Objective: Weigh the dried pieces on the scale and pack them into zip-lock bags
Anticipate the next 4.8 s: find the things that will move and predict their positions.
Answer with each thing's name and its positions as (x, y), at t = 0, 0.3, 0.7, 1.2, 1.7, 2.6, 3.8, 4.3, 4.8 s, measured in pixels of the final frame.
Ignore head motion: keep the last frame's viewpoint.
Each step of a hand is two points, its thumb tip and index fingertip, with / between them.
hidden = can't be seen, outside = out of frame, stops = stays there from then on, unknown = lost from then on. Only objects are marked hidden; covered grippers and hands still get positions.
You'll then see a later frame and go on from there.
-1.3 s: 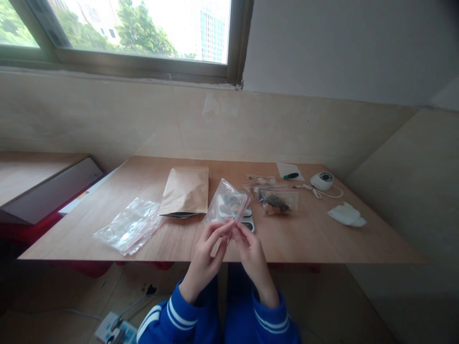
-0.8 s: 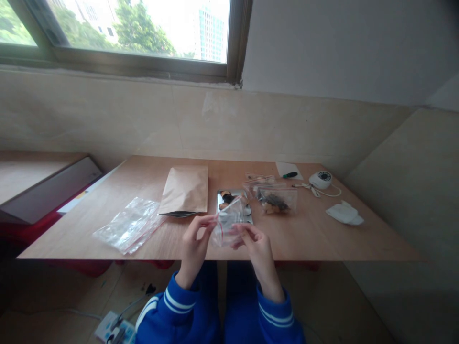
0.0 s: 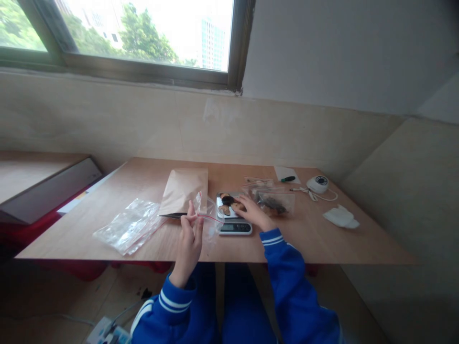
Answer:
clear zip-lock bag with red seal: (204, 216) (213, 218) (220, 220) (219, 221) (212, 217) (215, 223) (215, 221) (218, 219) (220, 217)
handful of dried brown peel pieces: (231, 205) (231, 204) (231, 197) (214, 212) (211, 214) (215, 217) (215, 216) hidden hidden
dark dried peel piece: hidden hidden hidden hidden hidden hidden (225, 197) (231, 190) hidden
left hand: (202, 220)/(198, 223) (208, 220)/(205, 222) (214, 218)/(210, 212) (208, 216)/(205, 218) (198, 218)/(194, 219) (203, 220)/(198, 223) (201, 221)/(198, 223) unknown
right hand: (235, 210)/(233, 198) (238, 210)/(233, 201) (233, 203)/(230, 191) (220, 209)/(209, 194) (223, 209)/(223, 201) (221, 197)/(221, 190) (224, 201)/(222, 197) (230, 185)/(226, 184) (229, 223)/(232, 207)

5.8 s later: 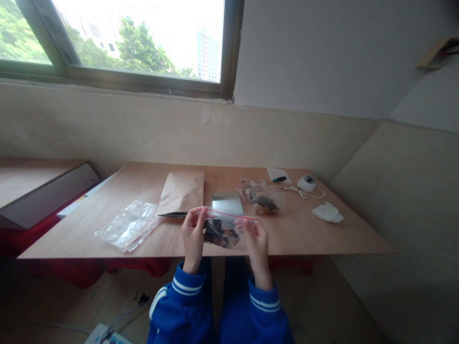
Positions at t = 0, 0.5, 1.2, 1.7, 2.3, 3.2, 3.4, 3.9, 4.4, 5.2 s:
clear zip-lock bag with red seal: (225, 229) (225, 236) (228, 230) (225, 237) (224, 237) (224, 236) (224, 234) (225, 236) (222, 239) (224, 241)
left hand: (207, 211)/(207, 213) (203, 222)/(206, 225) (202, 224)/(201, 224) (200, 224)/(200, 223) (198, 225)/(198, 224) (205, 225)/(205, 227) (203, 225)/(203, 225) (209, 226)/(209, 225) (204, 227)/(205, 225) (210, 232)/(209, 224)
right hand: (245, 219)/(239, 222) (249, 219)/(244, 221) (255, 221)/(251, 221) (256, 219)/(248, 226) (255, 222)/(249, 225) (247, 222)/(243, 222) (247, 222)/(245, 222) (247, 221)/(241, 218) (239, 227)/(236, 227) (244, 225)/(240, 221)

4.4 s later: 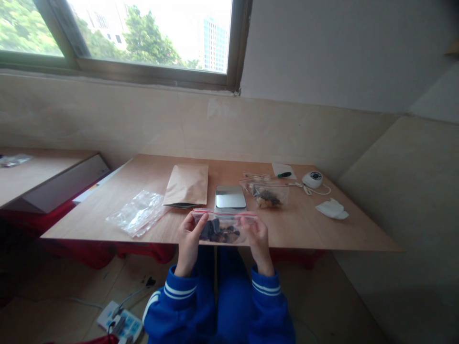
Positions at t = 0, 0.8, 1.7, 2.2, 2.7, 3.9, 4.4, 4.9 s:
clear zip-lock bag with red seal: (224, 228) (225, 230) (227, 231) (226, 235) (224, 234) (213, 234) (216, 232) (282, 214)
left hand: (207, 215)/(208, 214) (213, 220)/(212, 213) (214, 222)/(214, 219) (217, 225)/(218, 224) (219, 226)/(217, 218) (199, 216)/(207, 221) (197, 212)/(208, 208) (175, 210)/(181, 206)
right hand: (241, 217)/(238, 217) (246, 216)/(242, 212) (238, 219)/(236, 217) (232, 223)/(228, 222) (230, 223)/(225, 221) (231, 215)/(217, 222) unknown

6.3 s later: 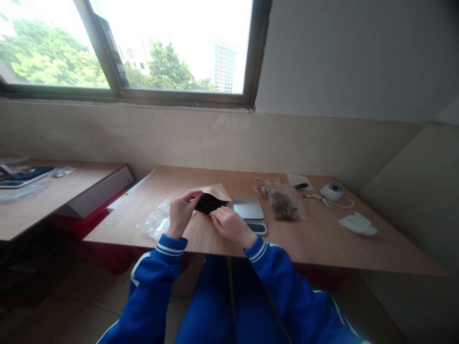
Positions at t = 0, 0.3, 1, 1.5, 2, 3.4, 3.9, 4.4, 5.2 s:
brown kraft paper pouch: (208, 202) (213, 198) (213, 198) (213, 196) (210, 195) (213, 193) (211, 199) stops
curled dried peel pieces: hidden hidden hidden (221, 208) (252, 203) stops
left hand: (201, 196)/(202, 194) (212, 210)/(214, 205) (208, 203)/(209, 200) (212, 198)/(212, 197) (203, 198)/(203, 196) (212, 198)/(212, 196) (210, 214)/(212, 210) (210, 211)/(211, 207) (205, 198)/(206, 197)

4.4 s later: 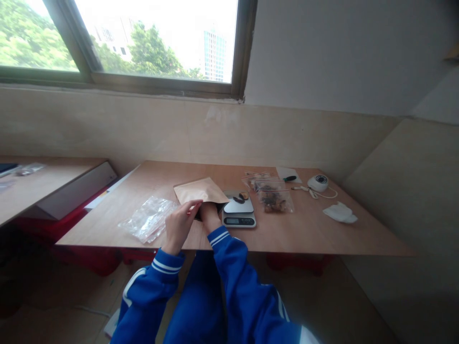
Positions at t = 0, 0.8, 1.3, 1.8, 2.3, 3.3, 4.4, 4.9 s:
dark dried peel piece: hidden (213, 203) (229, 204) stops
tan dried peel piece: hidden (208, 205) (232, 202) (250, 200) (245, 205) stops
orange-brown dried peel piece: hidden hidden hidden hidden hidden hidden (207, 211) (237, 189)
left hand: (198, 206)/(200, 202) (192, 194)/(194, 192) (189, 193)/(189, 191) (189, 196)/(190, 194) (191, 198)/(192, 197) (194, 206)/(197, 203) (196, 202)/(198, 201) (188, 201)/(188, 199)
right hand: (195, 202)/(187, 198) (219, 203)/(206, 199) (233, 203)/(225, 202) (253, 205)/(250, 198) (247, 208)/(247, 208) unknown

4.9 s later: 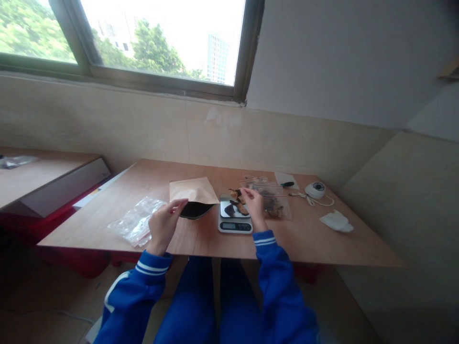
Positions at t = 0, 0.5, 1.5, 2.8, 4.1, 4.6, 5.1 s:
orange-brown dried peel piece: (235, 193) (225, 199) stops
left hand: (184, 204)/(184, 202) (182, 199)/(183, 197) (183, 210)/(185, 207) (175, 202)/(177, 200) (186, 215)/(191, 211) (188, 213)/(192, 209) (185, 201)/(187, 199)
right hand: (241, 190)/(239, 191) (231, 189)/(228, 189) unknown

